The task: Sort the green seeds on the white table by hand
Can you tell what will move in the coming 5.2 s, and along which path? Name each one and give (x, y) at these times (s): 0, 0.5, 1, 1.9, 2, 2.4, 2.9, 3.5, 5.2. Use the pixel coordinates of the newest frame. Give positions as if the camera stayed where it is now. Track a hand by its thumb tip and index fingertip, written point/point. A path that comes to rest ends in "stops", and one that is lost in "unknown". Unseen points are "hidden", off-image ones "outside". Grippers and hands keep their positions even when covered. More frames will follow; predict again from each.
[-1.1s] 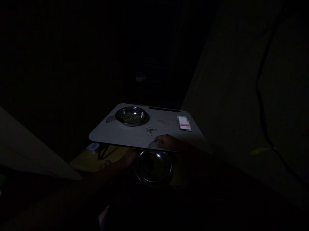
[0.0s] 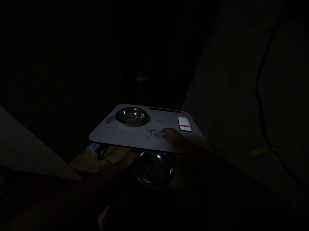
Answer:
clear plastic protractor: (161, 137) (160, 138) (161, 135) (157, 136) (156, 136) (152, 139) (152, 144) (159, 136) (159, 135)
right hand: (163, 136)/(163, 133) (161, 137)/(162, 133) (163, 135)/(163, 132) (158, 135)/(158, 131) (157, 135)/(157, 131) (154, 138)/(151, 134) (154, 143)/(150, 139) (160, 135)/(160, 132) (160, 133)/(160, 131)

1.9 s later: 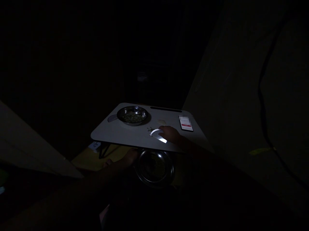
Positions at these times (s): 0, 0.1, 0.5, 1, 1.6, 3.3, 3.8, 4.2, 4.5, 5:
clear plastic protractor: (158, 135) (157, 135) (153, 138) (153, 143) (160, 135) (160, 134) stops
right hand: (159, 134)/(159, 131) (158, 134)/(158, 131) (155, 137)/(152, 133) (155, 142)/(151, 138) (161, 134)/(161, 132) (161, 133)/(161, 130) (160, 133)/(160, 131) (160, 132)/(160, 130) (159, 132)/(159, 130) (159, 134)/(158, 130)

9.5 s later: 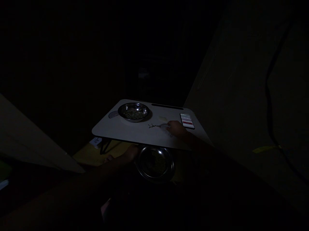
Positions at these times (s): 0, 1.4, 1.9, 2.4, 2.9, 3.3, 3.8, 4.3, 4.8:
clear plastic protractor: (166, 128) (167, 128) (165, 128) (166, 127) (166, 126) (166, 128) (165, 128) (163, 129) (158, 133)
right hand: (166, 128)/(168, 127) (168, 127)/(170, 126) (167, 127)/(169, 125) (167, 126)/(169, 125) (167, 126)/(167, 124) (167, 127)/(167, 125) (167, 127)/(167, 125) (164, 128)/(165, 126) (160, 132)/(159, 128)

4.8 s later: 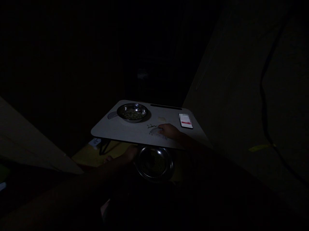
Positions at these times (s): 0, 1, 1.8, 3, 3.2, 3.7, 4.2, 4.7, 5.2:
clear plastic protractor: (157, 133) (153, 141) (161, 129) (163, 128) (164, 128) (163, 128) (162, 127) (163, 130) (162, 130)
right hand: (159, 132)/(158, 128) (155, 141)/(151, 137) (163, 128)/(165, 127) (165, 127)/(166, 126) (164, 127)/(166, 126) (164, 127)/(165, 125) (163, 126)/(163, 122) (164, 128)/(163, 124) (164, 129)/(163, 125)

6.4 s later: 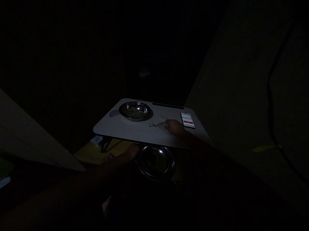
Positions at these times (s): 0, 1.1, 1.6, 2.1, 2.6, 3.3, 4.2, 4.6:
clear plastic protractor: (164, 127) (161, 130) (157, 137) (161, 132) (162, 130) (163, 129) (156, 133) (157, 139)
right hand: (165, 127)/(166, 124) (162, 129)/(160, 125) (158, 138)/(154, 133) (162, 131)/(161, 128) (164, 129)/(164, 128) (164, 127)/(164, 126) (158, 132)/(154, 128) (159, 139)/(154, 134)

